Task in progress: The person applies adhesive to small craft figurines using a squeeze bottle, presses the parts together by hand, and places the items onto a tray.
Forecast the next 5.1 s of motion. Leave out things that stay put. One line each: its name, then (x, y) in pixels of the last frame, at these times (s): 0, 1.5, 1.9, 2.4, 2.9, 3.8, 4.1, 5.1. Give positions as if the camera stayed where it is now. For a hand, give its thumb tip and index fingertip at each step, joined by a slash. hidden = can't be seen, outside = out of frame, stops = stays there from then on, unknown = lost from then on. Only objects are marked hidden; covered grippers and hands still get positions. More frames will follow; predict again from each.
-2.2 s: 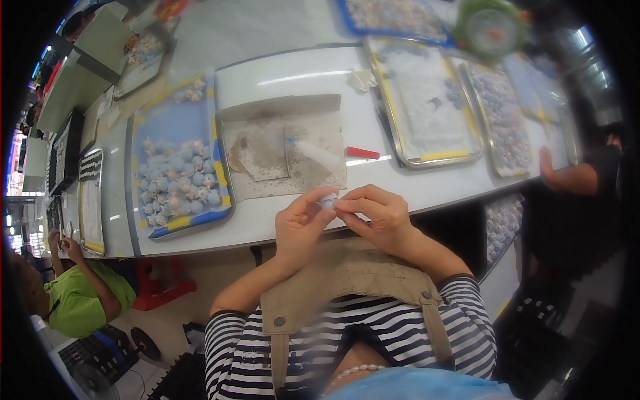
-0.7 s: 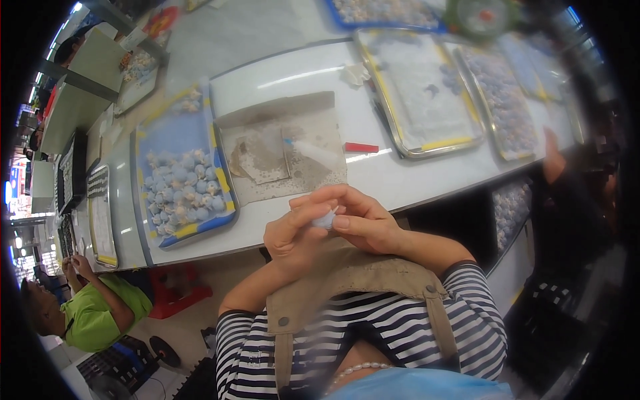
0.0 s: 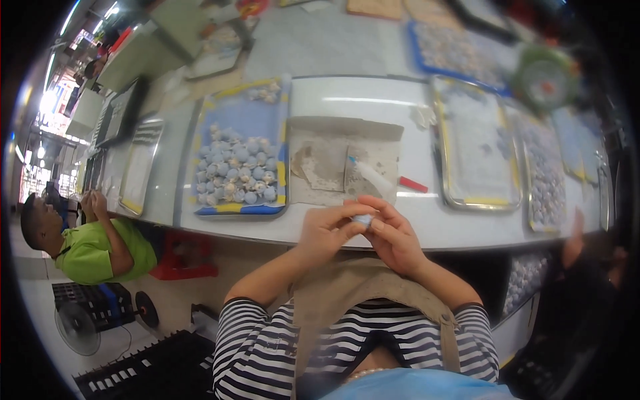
white squeeze glue bottle with blue nozzle: (373, 176) (411, 205) (413, 237) (408, 239) (415, 227) (385, 170) stops
small blue and white figurine: hidden (349, 216) (359, 225) (356, 229) (362, 217) (358, 225) (380, 219) (373, 223)
left hand: (360, 228)/(365, 209) (352, 225)/(353, 205) (362, 235)/(362, 215) (359, 239)/(360, 218) (362, 222)/(365, 207) (352, 228)/(362, 213) (381, 226)/(385, 211) (375, 233)/(379, 214)
right hand: (373, 222)/(359, 203) (408, 211)/(414, 196) (404, 237)/(419, 225) (395, 240)/(411, 230) (408, 223)/(420, 215) (489, 139)/(493, 135) (447, 168)/(447, 162) (388, 234)/(388, 227)

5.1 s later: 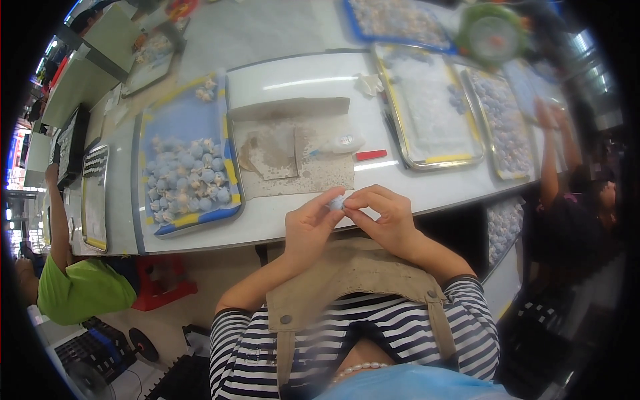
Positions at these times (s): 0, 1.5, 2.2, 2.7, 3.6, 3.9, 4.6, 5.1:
white squeeze glue bottle with blue nozzle: (339, 146) (339, 146) (339, 146) (339, 146) (340, 146) (361, 147) (378, 203) (374, 203)
small blue and white figurine: (335, 202) (341, 213) (345, 211) (282, 159) (205, 96) stops
small blue and white figurine: hidden hidden hidden hidden (218, 103) (328, 203) (318, 202) (318, 202)
left hand: (339, 212)/(339, 191) (354, 213)/(357, 192) (355, 213)/(357, 191) (177, 129)/(174, 121) (224, 111)/(222, 97) (332, 208)/(333, 193) (323, 210)/(318, 188) (325, 212)/(318, 191)
right hand: (353, 210)/(352, 203) (363, 202)/(345, 183) (356, 204)/(342, 185) (324, 188)/(317, 169) (349, 149)/(354, 129) (357, 157)/(367, 144) (367, 207)/(383, 191) (364, 205)/(380, 193)

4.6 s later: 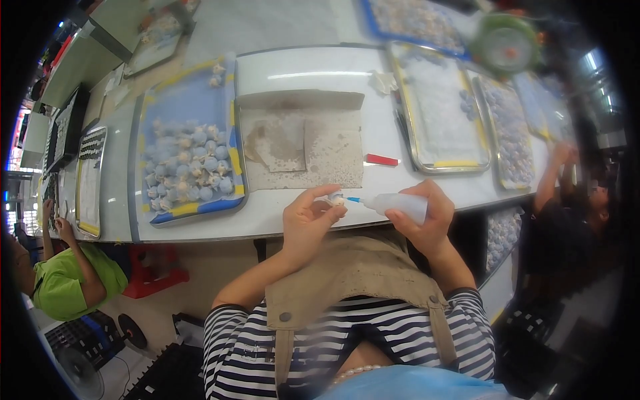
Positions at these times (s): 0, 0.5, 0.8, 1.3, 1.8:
white squeeze glue bottle with blue nozzle: (398, 206) (396, 206) (407, 202) (387, 155) (339, 141)
small blue and white figurine: (336, 200) (337, 200) (348, 198) (337, 193) (321, 193)
left hand: (342, 210)/(336, 186) (344, 211)/(337, 188) (353, 207)/(346, 187) (340, 201)/(335, 182) (325, 206)/(319, 183)
right hand: (390, 210)/(407, 195) (388, 208)/(405, 196) (399, 204)/(415, 193) (383, 157)/(394, 146) (422, 116)/(423, 111)

